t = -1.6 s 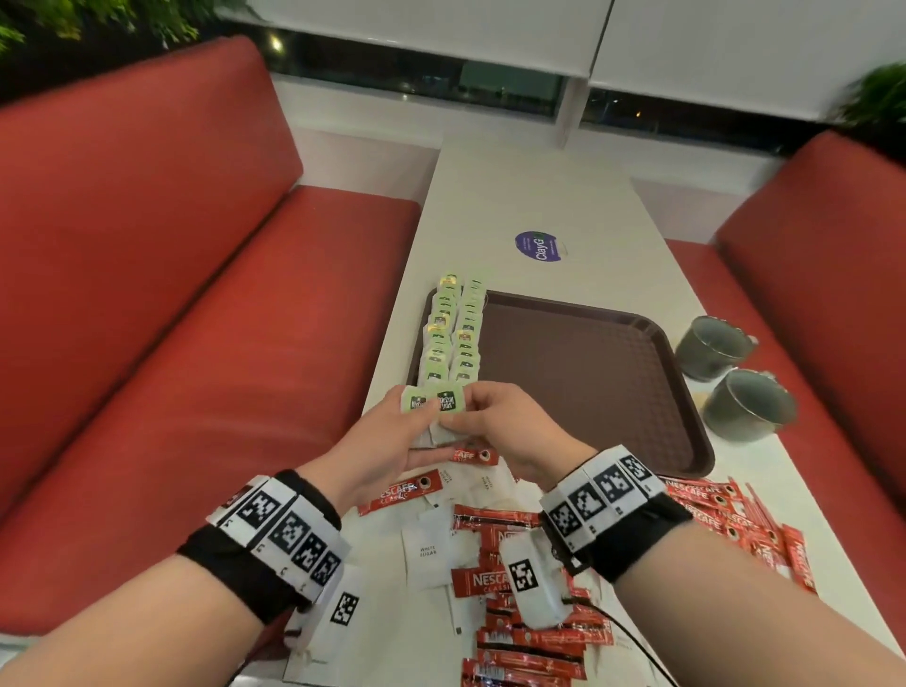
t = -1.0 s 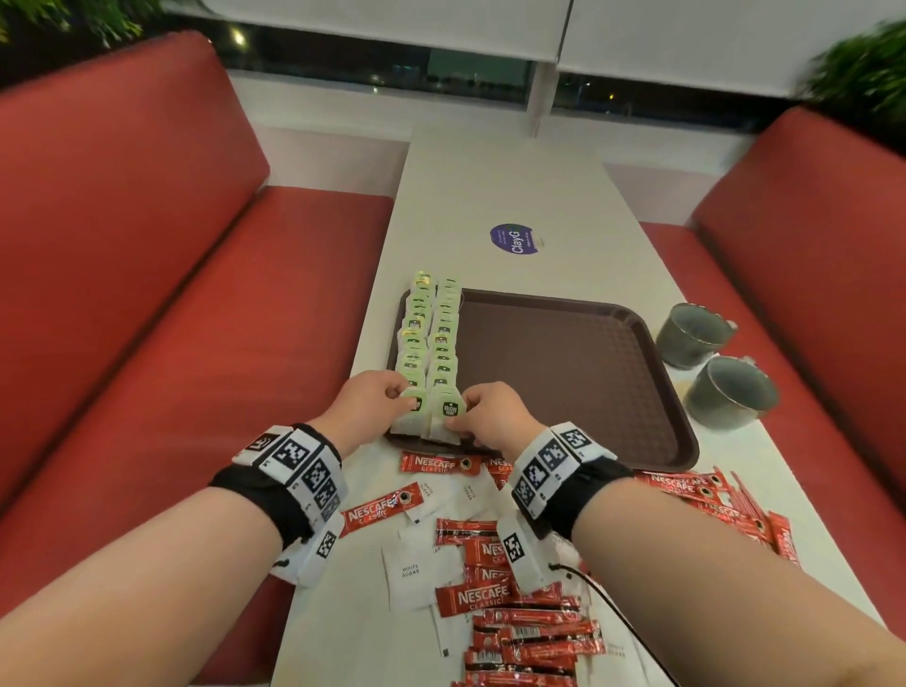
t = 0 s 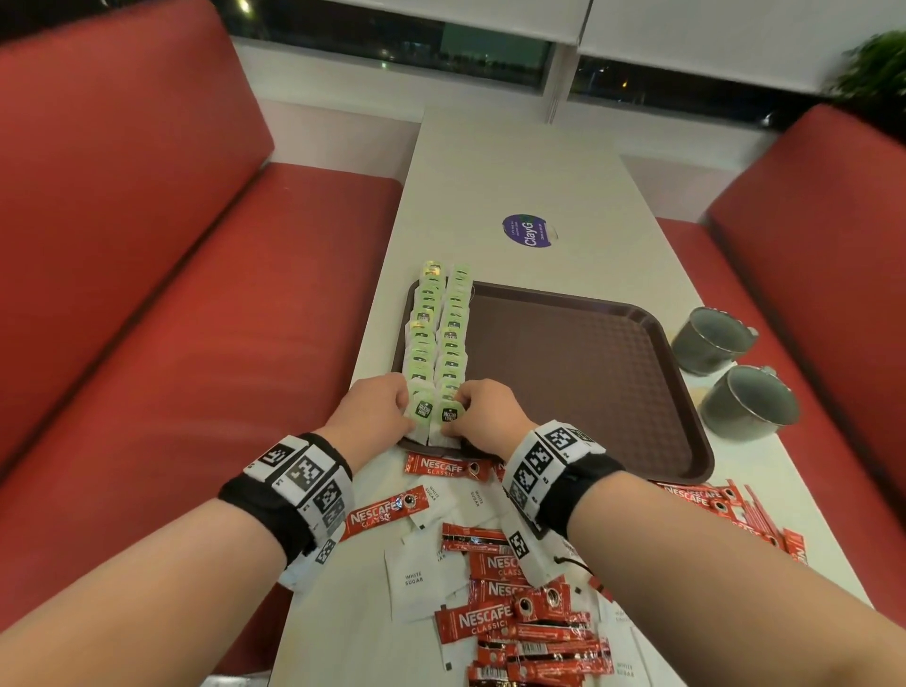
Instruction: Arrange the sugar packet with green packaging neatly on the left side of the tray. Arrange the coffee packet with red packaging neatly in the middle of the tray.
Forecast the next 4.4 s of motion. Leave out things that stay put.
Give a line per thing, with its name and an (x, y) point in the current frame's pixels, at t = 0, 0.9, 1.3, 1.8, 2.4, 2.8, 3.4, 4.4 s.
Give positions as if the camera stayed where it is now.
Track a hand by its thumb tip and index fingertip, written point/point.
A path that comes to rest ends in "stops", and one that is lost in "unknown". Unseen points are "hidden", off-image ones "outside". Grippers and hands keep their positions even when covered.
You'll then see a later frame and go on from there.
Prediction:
left hand: (412, 420)/(404, 408) (403, 392)/(404, 398) (420, 395)/(416, 398) (421, 425)/(407, 398) (420, 420)/(400, 400) (388, 415)/(372, 411) unknown
right hand: (443, 427)/(457, 414) (447, 422)/(458, 408) (449, 423)/(461, 416) (445, 428)/(460, 401) (441, 406)/(463, 395) (457, 278)/(457, 311) unknown

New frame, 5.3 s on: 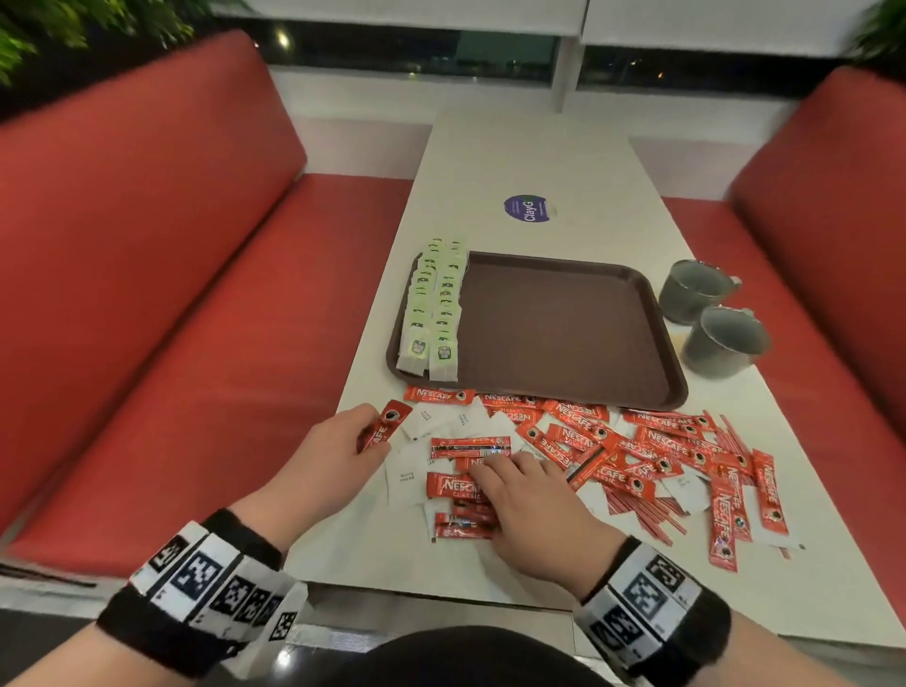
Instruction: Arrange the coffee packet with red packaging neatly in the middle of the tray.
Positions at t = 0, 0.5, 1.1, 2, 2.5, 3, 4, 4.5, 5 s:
red Nescafe coffee stick: (384, 426) (411, 441) (413, 400) hidden hidden hidden hidden hidden hidden
bunch of red Nescafe coffee sticks: (464, 506) (468, 468) (544, 370) (559, 354) (572, 362) (568, 403) (527, 360) (574, 348) (563, 313)
left hand: (385, 439)/(377, 445) (406, 459)/(406, 459) (426, 414)/(430, 419) (575, 400)/(581, 395) (570, 417)/(579, 395) (547, 451)/(547, 441) (563, 378)/(548, 378) (621, 365)/(611, 337) (617, 329)/(614, 329)
right hand: (482, 512)/(464, 461) (493, 473)/(471, 443) (534, 379)/(526, 366) (543, 364)/(530, 350) (575, 354)/(559, 339) (616, 382)/(600, 376) (545, 433)/(526, 415) (601, 307)/(563, 314) (594, 331)/(531, 370)

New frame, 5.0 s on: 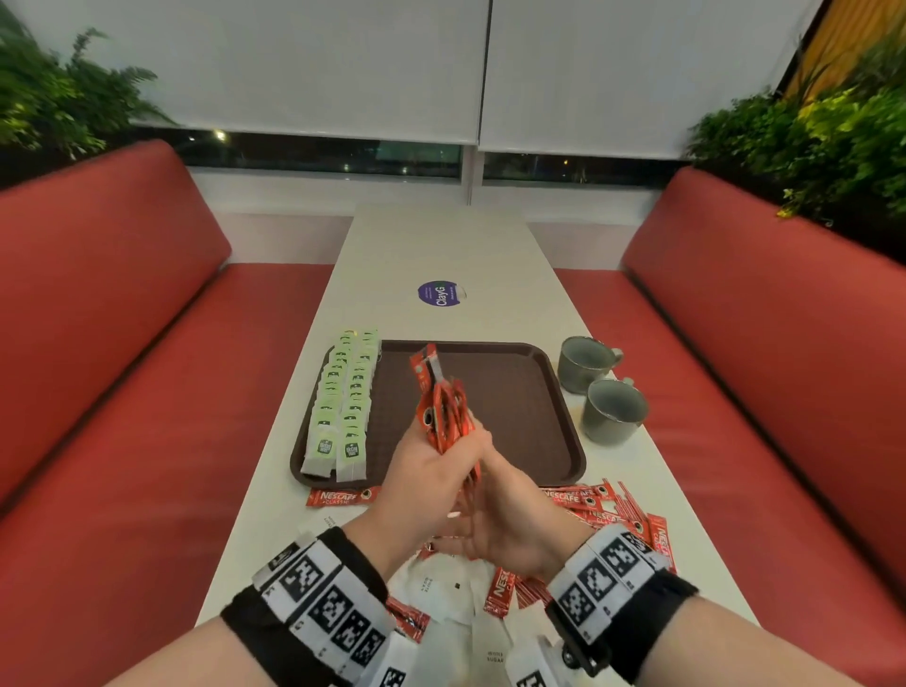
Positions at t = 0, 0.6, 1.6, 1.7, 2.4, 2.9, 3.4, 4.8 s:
bunch of red Nescafe coffee sticks: (444, 411) (388, 463) (335, 419) (343, 417) (263, 449) (250, 447) (254, 438) (282, 417)
red Nescafe coffee stick: hidden hidden (422, 456) (424, 465) (416, 350) (407, 352) (407, 353) (392, 338)
left hand: (484, 428)/(483, 427) (424, 469)/(439, 460) (381, 452)/(372, 447) (385, 450)/(379, 449) (288, 458)/(298, 476) (295, 444)/(299, 449) (304, 426)/(304, 444) (314, 401)/(327, 415)
right hand: (475, 426)/(425, 467) (414, 498)/(421, 504) (449, 459)/(440, 432) (455, 461)/(448, 439) (432, 343)/(431, 345) (424, 339)/(428, 343) (429, 346)/(435, 343) (404, 354)/(407, 363)

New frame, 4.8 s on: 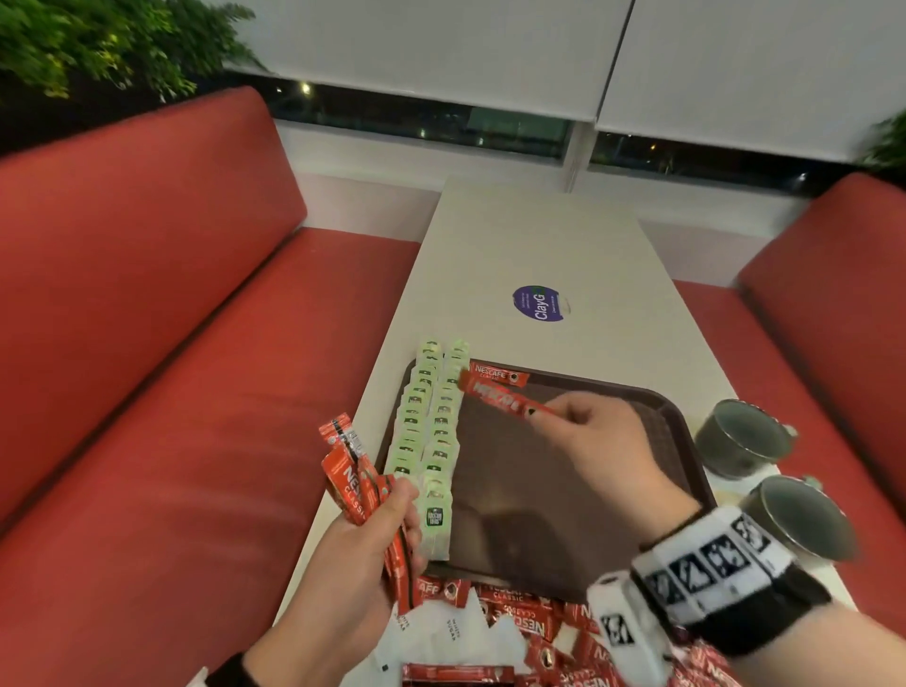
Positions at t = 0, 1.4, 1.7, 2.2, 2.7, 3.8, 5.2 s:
bunch of red Nescafe coffee sticks: (365, 496) (348, 497) (361, 478) (412, 482) (388, 474) (486, 506) (352, 483)
red Nescafe coffee stick: hidden hidden (395, 521) (448, 563) (498, 557) (502, 542) (496, 389)
left hand: (410, 480)/(422, 496) (398, 473)/(399, 492) (397, 467)/(421, 468) (459, 494)/(478, 512) (453, 528)/(445, 515) (496, 544)/(507, 529) (388, 524)/(382, 527)
right hand: (528, 417)/(532, 432) (526, 380)/(540, 375) (465, 396)/(471, 400) (455, 494)/(466, 507) (564, 594)/(543, 573) (522, 540)/(528, 530) (516, 387)/(526, 391)

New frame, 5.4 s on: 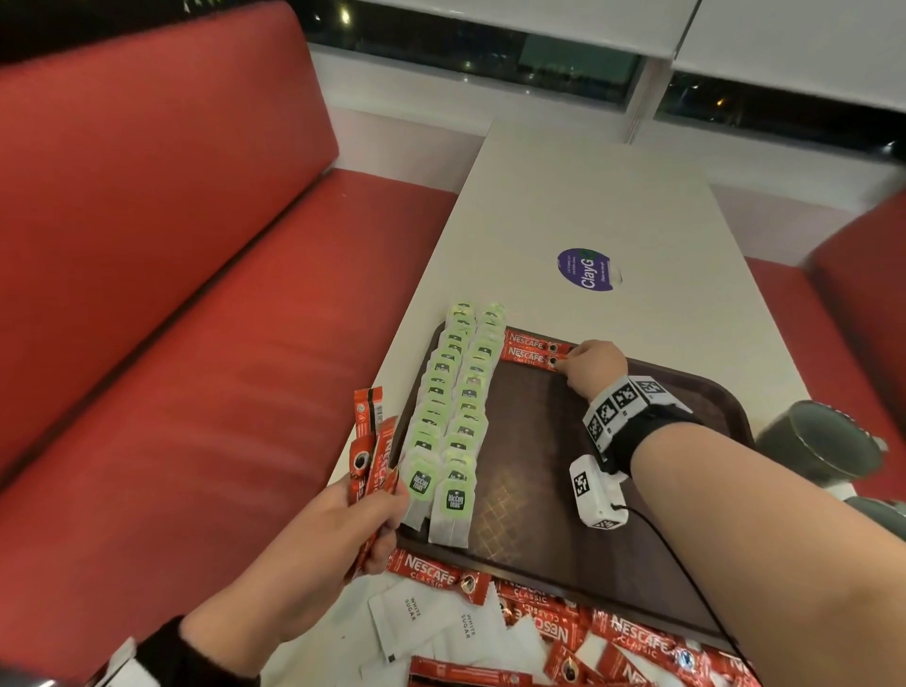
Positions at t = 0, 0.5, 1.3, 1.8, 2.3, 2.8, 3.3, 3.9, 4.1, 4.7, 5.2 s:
bunch of red Nescafe coffee sticks: (371, 456) (382, 456) (433, 476) (466, 485) (432, 474) (400, 444) (388, 456) (385, 456) (398, 463) (412, 488) (441, 498)
red Nescafe coffee stick: hidden hidden (466, 547) (534, 614) (493, 545) (503, 476) (535, 369) stops
red Nescafe coffee stick: hidden hidden hidden hidden hidden hidden hidden hidden hidden (489, 552) (522, 594)
left hand: (418, 509)/(409, 504) (412, 480)/(429, 479) (473, 502)/(485, 470) (505, 543)/(505, 509) (466, 507)/(466, 487) (462, 465)/(465, 440) (424, 476)/(425, 497) (418, 484)/(416, 505) (431, 482)/(433, 506) (457, 524)/(473, 531) (478, 568)/(498, 557)
right hand: (557, 358)/(569, 362) (559, 349)/(568, 351) (508, 517)/(502, 494) (514, 528)/(520, 518) (518, 582)/(520, 598) (553, 488)/(555, 499) (567, 373)/(570, 377) (555, 368)/(567, 366) (566, 362)/(575, 360) (528, 537)/(533, 541) (580, 628)/(575, 646)

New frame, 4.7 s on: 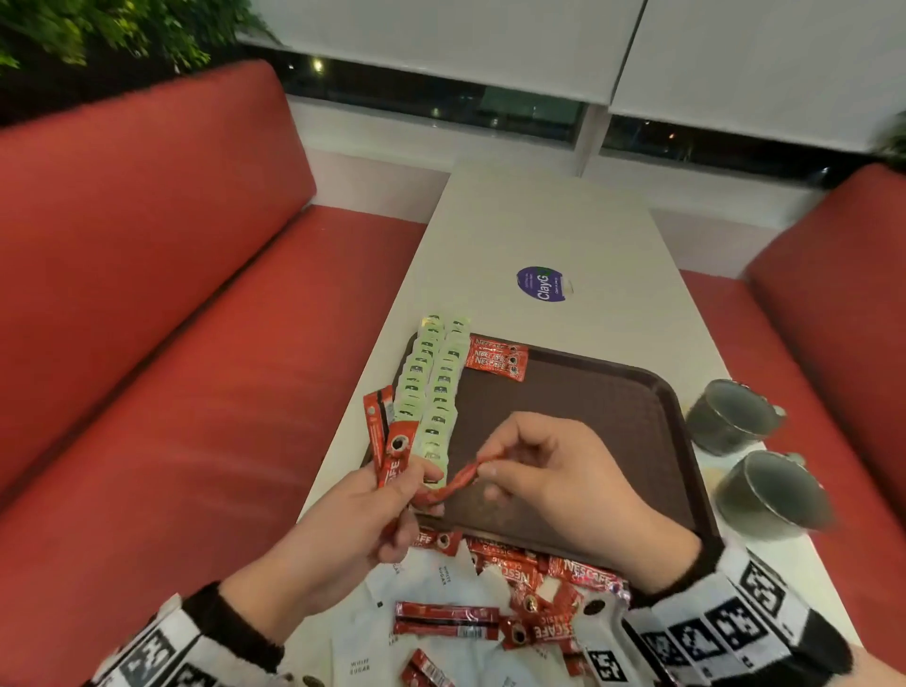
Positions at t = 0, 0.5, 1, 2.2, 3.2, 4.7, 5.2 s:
bunch of red Nescafe coffee sticks: (389, 445) (412, 449) (451, 494) (419, 429) (376, 438) (425, 445) (380, 450)
red Nescafe coffee stick: (450, 486) (475, 509) (495, 549) (495, 467) (494, 370) stops
red Nescafe coffee stick: hidden hidden hidden (428, 444) (384, 451) (462, 498) (496, 376)
left hand: (425, 467)/(439, 479) (443, 499)/(458, 491) (466, 510)/(477, 521) (456, 458)/(466, 450) (403, 456)/(408, 470) (446, 472)/(458, 494) (398, 479)/(418, 482)
right hand: (479, 471)/(480, 468) (516, 526)/(510, 534) (499, 524)/(479, 478) (541, 486)/(540, 495) (511, 379)/(518, 378) (492, 488)/(500, 494) (522, 386)/(524, 385)

